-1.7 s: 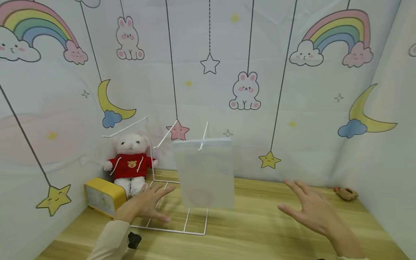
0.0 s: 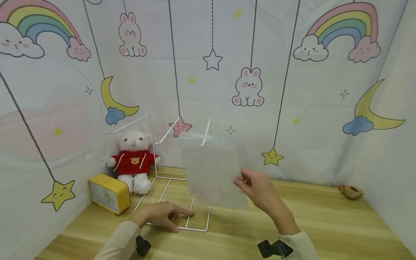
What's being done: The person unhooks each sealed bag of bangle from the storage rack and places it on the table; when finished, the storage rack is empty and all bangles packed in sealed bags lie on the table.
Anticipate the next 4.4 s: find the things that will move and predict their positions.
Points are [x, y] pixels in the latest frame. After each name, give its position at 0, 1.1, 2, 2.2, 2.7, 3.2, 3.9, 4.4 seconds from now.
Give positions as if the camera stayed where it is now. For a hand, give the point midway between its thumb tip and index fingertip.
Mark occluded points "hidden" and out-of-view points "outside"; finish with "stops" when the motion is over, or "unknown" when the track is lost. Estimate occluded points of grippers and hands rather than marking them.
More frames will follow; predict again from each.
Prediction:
sealed bag with pale bangle: [214, 172] [230, 177] [273, 156] [284, 153] [282, 159] [272, 177] [260, 194] [251, 203]
right hand: [233, 183] [245, 172] [296, 155] [310, 153] [299, 156] [278, 164] [265, 176] [260, 184]

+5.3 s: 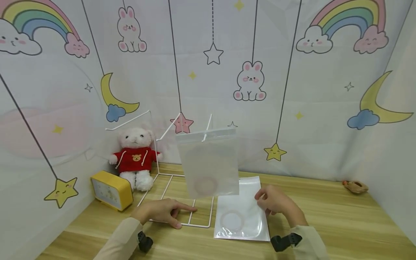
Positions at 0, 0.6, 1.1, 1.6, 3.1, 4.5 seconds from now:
sealed bag with pink bangle: [209, 163] [209, 163] [209, 163] [209, 163] [213, 168] [235, 173]
right hand: [252, 200] [252, 203] [256, 201] [254, 183] [225, 183] [242, 168]

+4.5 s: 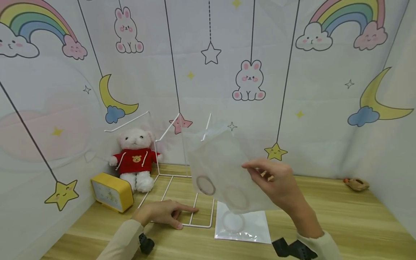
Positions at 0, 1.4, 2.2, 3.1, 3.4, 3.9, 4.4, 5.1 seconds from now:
sealed bag with pink bangle: [235, 173] [231, 175] [281, 143] [290, 156] [291, 172] [291, 191] [293, 202] [292, 210]
right hand: [242, 169] [252, 169] [311, 149] [308, 152] [301, 161] [298, 176] [300, 185] [305, 201]

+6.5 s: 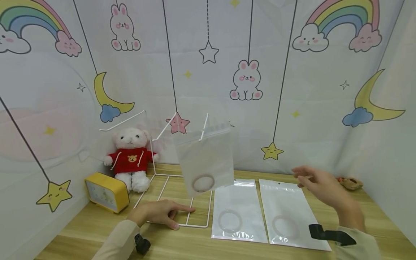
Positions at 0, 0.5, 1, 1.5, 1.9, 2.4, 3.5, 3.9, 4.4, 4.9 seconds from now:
sealed bag with dark bangle: [205, 161] [205, 161] [205, 161] [205, 161] [204, 166] [214, 171] [228, 176] [231, 176] [242, 166] [306, 156]
right hand: [288, 173] [268, 168] [240, 176] [225, 177] [218, 180] [221, 179] [235, 176] [237, 177] [258, 170] [320, 162]

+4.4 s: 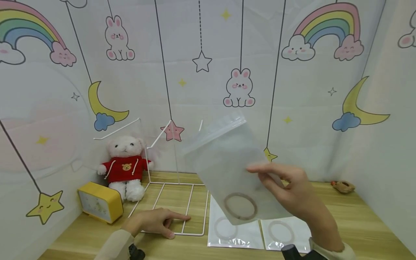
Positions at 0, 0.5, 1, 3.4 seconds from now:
sealed bag with dark bangle: [235, 170] [296, 159] [335, 177] [340, 227]
right hand: [251, 174] [310, 165] [343, 169] unknown

